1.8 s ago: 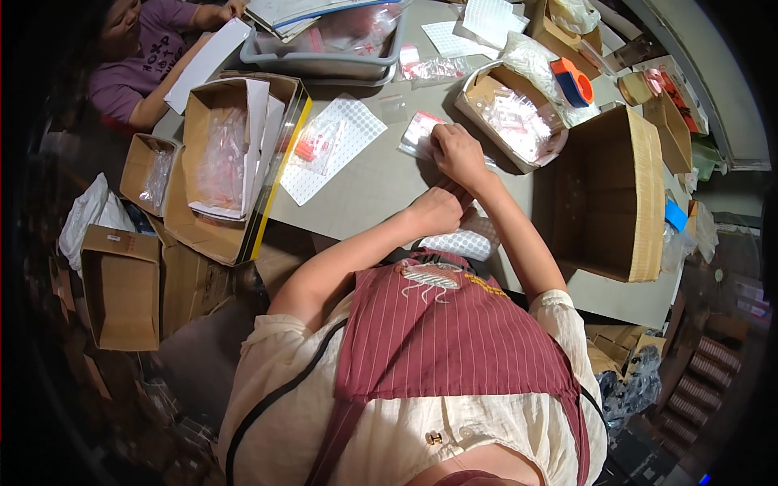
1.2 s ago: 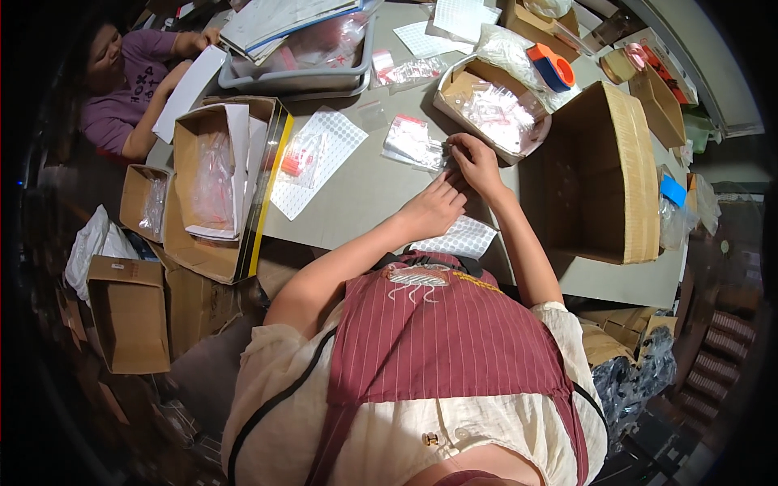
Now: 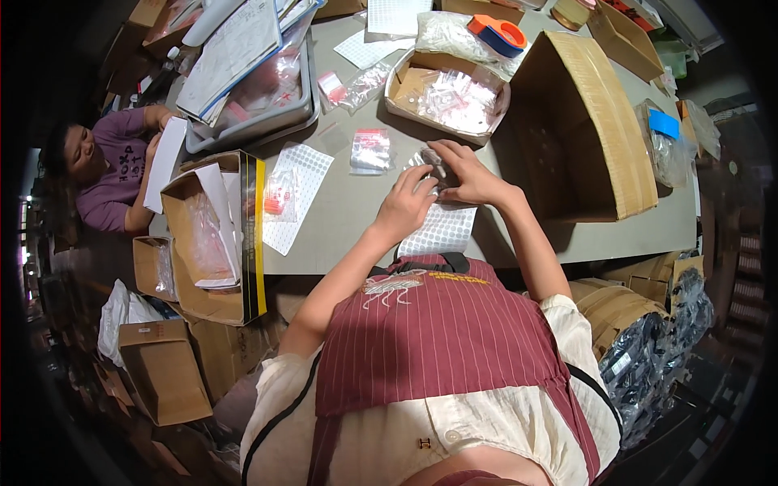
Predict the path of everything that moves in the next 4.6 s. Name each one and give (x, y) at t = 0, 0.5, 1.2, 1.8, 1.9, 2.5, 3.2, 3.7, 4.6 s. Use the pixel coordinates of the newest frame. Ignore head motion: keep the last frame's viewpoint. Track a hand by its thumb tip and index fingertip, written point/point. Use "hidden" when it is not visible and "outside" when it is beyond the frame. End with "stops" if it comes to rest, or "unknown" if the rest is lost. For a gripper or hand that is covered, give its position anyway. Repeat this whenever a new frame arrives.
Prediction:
bunch of small clear stickered bags: (428, 166) (421, 181) (430, 178) (468, 160) (462, 173) hidden hidden hidden hidden
single small clear zip bag: hidden (315, 222) (272, 241) (368, 190) (411, 184) hidden hidden hidden hidden
left hand: (432, 197)/(435, 182) (395, 190)/(402, 183) (294, 243)/(286, 228) (364, 187)/(368, 186) (402, 172)/(407, 172) (398, 185)/(394, 167) (388, 208)/(369, 186) (397, 222)/(392, 204) (413, 214)/(411, 191)
right hand: (444, 193)/(431, 142) (434, 185)/(419, 168) (444, 175)/(441, 168) (467, 157)/(461, 151) (461, 168)/(453, 158) (528, 132)/(538, 120) (506, 115)/(522, 103) (511, 149)/(515, 132) (440, 218)/(442, 203)

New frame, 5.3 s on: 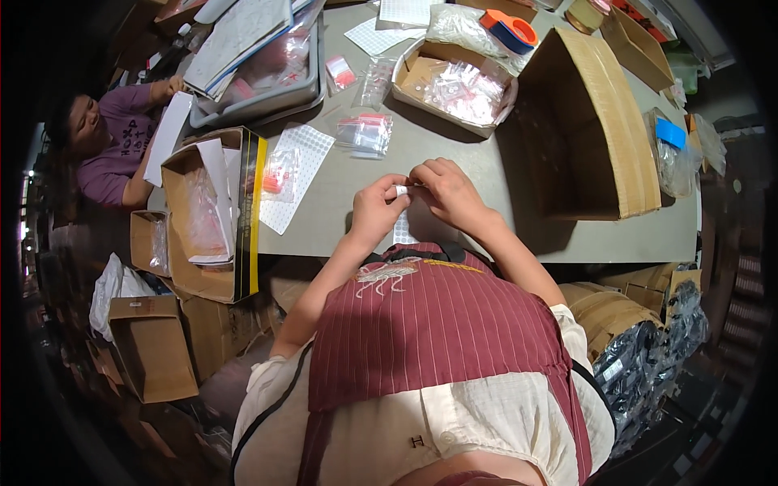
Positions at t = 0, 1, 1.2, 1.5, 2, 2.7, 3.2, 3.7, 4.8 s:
stack of small clear zip bags with red seals: (367, 134) (380, 138) (398, 142) (403, 142) (418, 148) stops
left hand: (408, 198)/(407, 184) (383, 174)/(379, 148) (402, 182)/(406, 156) (433, 191)/(436, 174) (449, 211)/(461, 182) (463, 222)/(465, 205) (462, 221)/(471, 204) stops
right hand: (420, 191)/(416, 184) (433, 183)/(437, 180) (437, 177)/(441, 176) (443, 146)/(445, 147) (483, 158)/(481, 158) (491, 187)/(490, 189) (489, 190)/(489, 192) (474, 200)/(471, 203) (487, 192)/(500, 190)

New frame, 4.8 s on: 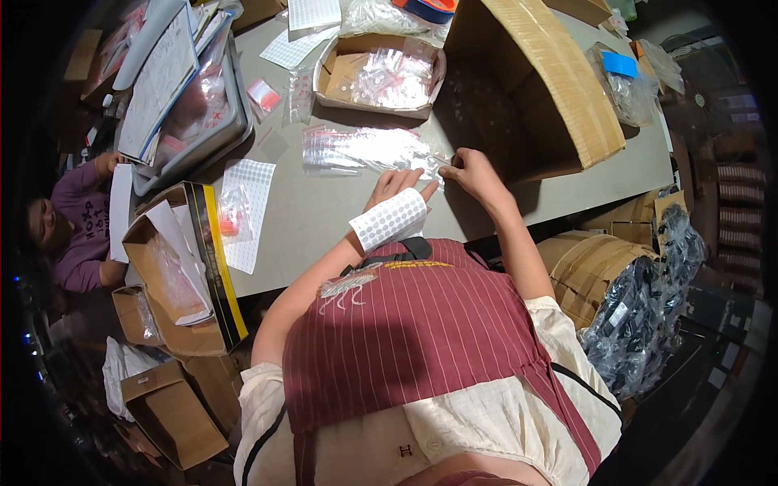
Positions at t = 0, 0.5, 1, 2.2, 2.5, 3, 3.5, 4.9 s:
small bunch of clear stickered bags: (430, 166) (421, 161) (412, 156) hidden hidden hidden hidden hidden
left hand: (425, 206)/(431, 184) (424, 206)/(429, 191) (418, 207)/(423, 194) (422, 206)/(433, 184) (424, 206)/(433, 180) (420, 204)/(423, 183) (422, 211)/(416, 175) (423, 210)/(424, 177)
right hand: (443, 172)/(455, 166) (433, 160)/(433, 154) (426, 163)/(423, 157) (485, 102)/(489, 103) (494, 104)/(493, 105) (417, 198)/(412, 183) (407, 209)/(398, 195) (410, 205)/(410, 198)

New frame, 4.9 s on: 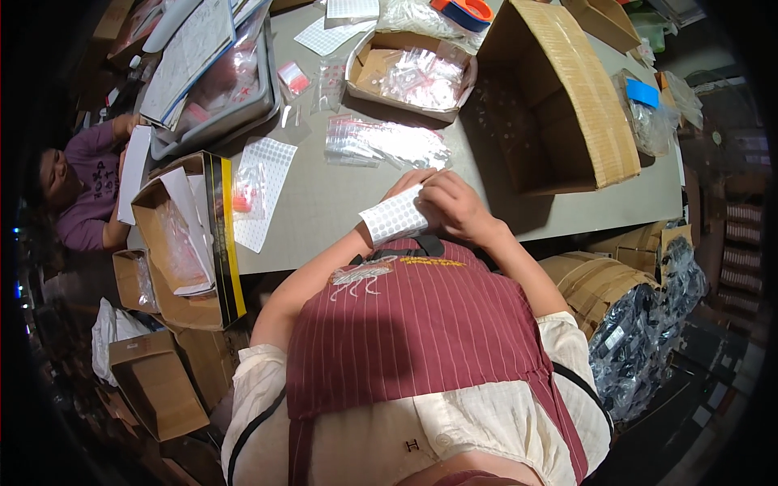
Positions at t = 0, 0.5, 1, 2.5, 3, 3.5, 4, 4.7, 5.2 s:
small bunch of clear stickered bags: hidden (440, 157) (443, 157) (477, 120) (487, 114) hidden hidden hidden hidden
left hand: (436, 212)/(441, 179) (435, 203)/(443, 190) (435, 201)/(446, 187) (430, 201)/(440, 183) (400, 190)/(403, 171) (376, 202)/(383, 191) (383, 205)/(384, 203) (372, 165)/(372, 147) (422, 185)/(433, 160)
right hand: (425, 204)/(426, 197) (452, 160)/(454, 159) (451, 168)/(463, 162) (488, 119)/(492, 118) (512, 97)/(524, 88) (409, 187)/(404, 173) (387, 193)/(383, 182) (437, 147)/(440, 140) (448, 172)/(450, 167)

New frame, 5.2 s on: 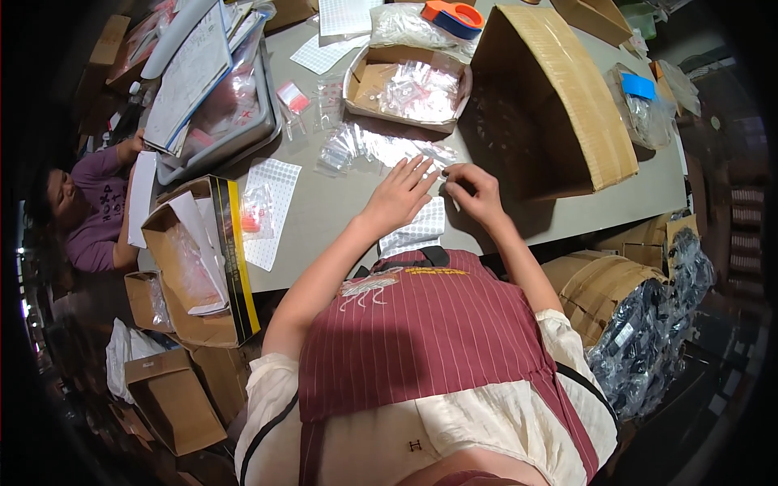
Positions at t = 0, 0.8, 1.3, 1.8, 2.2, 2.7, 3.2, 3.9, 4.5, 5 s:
small bunch of clear stickered bags: hidden (434, 156) (435, 154) (441, 160) (436, 158) (489, 122) hidden hidden hidden hidden
left hand: (428, 197)/(437, 171) (433, 203)/(441, 187) (435, 205)/(441, 191) (434, 206)/(446, 189) (430, 203)/(438, 186) (421, 192)/(425, 168) (416, 182)/(421, 171) (398, 204)/(401, 183) (401, 204)/(405, 184) (403, 205)/(411, 182)
right hand: (452, 182)/(453, 177) (446, 160)/(451, 154) (447, 151)/(456, 147) (455, 165)/(461, 161) (455, 158)/(458, 153) (512, 108)/(522, 100) (420, 207)/(423, 195) (421, 192)/(419, 181) (418, 192)/(417, 186) (421, 189)/(418, 189)

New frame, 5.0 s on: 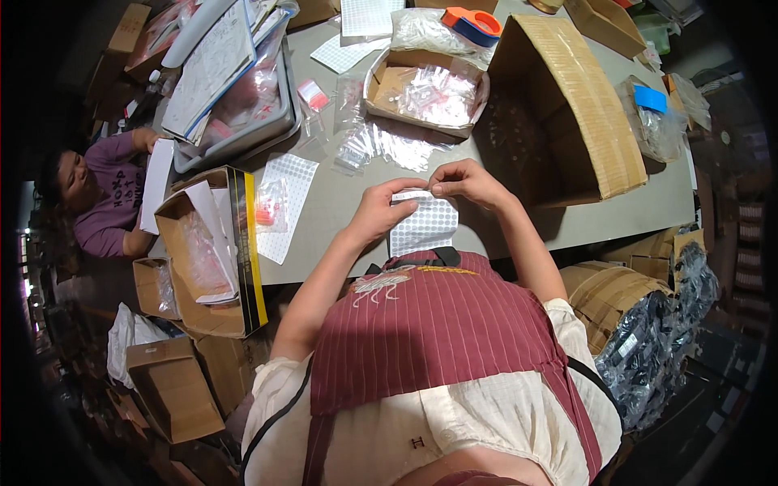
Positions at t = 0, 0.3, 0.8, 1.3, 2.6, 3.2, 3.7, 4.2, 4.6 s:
left hand: (417, 206)/(425, 184) (412, 193)/(418, 176) (423, 201)/(427, 181) (424, 206)/(429, 186) (431, 214)/(433, 201) stops
right hand: (434, 191)/(432, 191) (434, 182)/(432, 182) (433, 158)/(436, 157) (439, 175)/(439, 171) (438, 166)/(432, 159) (444, 181)/(442, 169) (444, 185)/(456, 155) (443, 164)/(451, 165) (437, 165)/(442, 163)

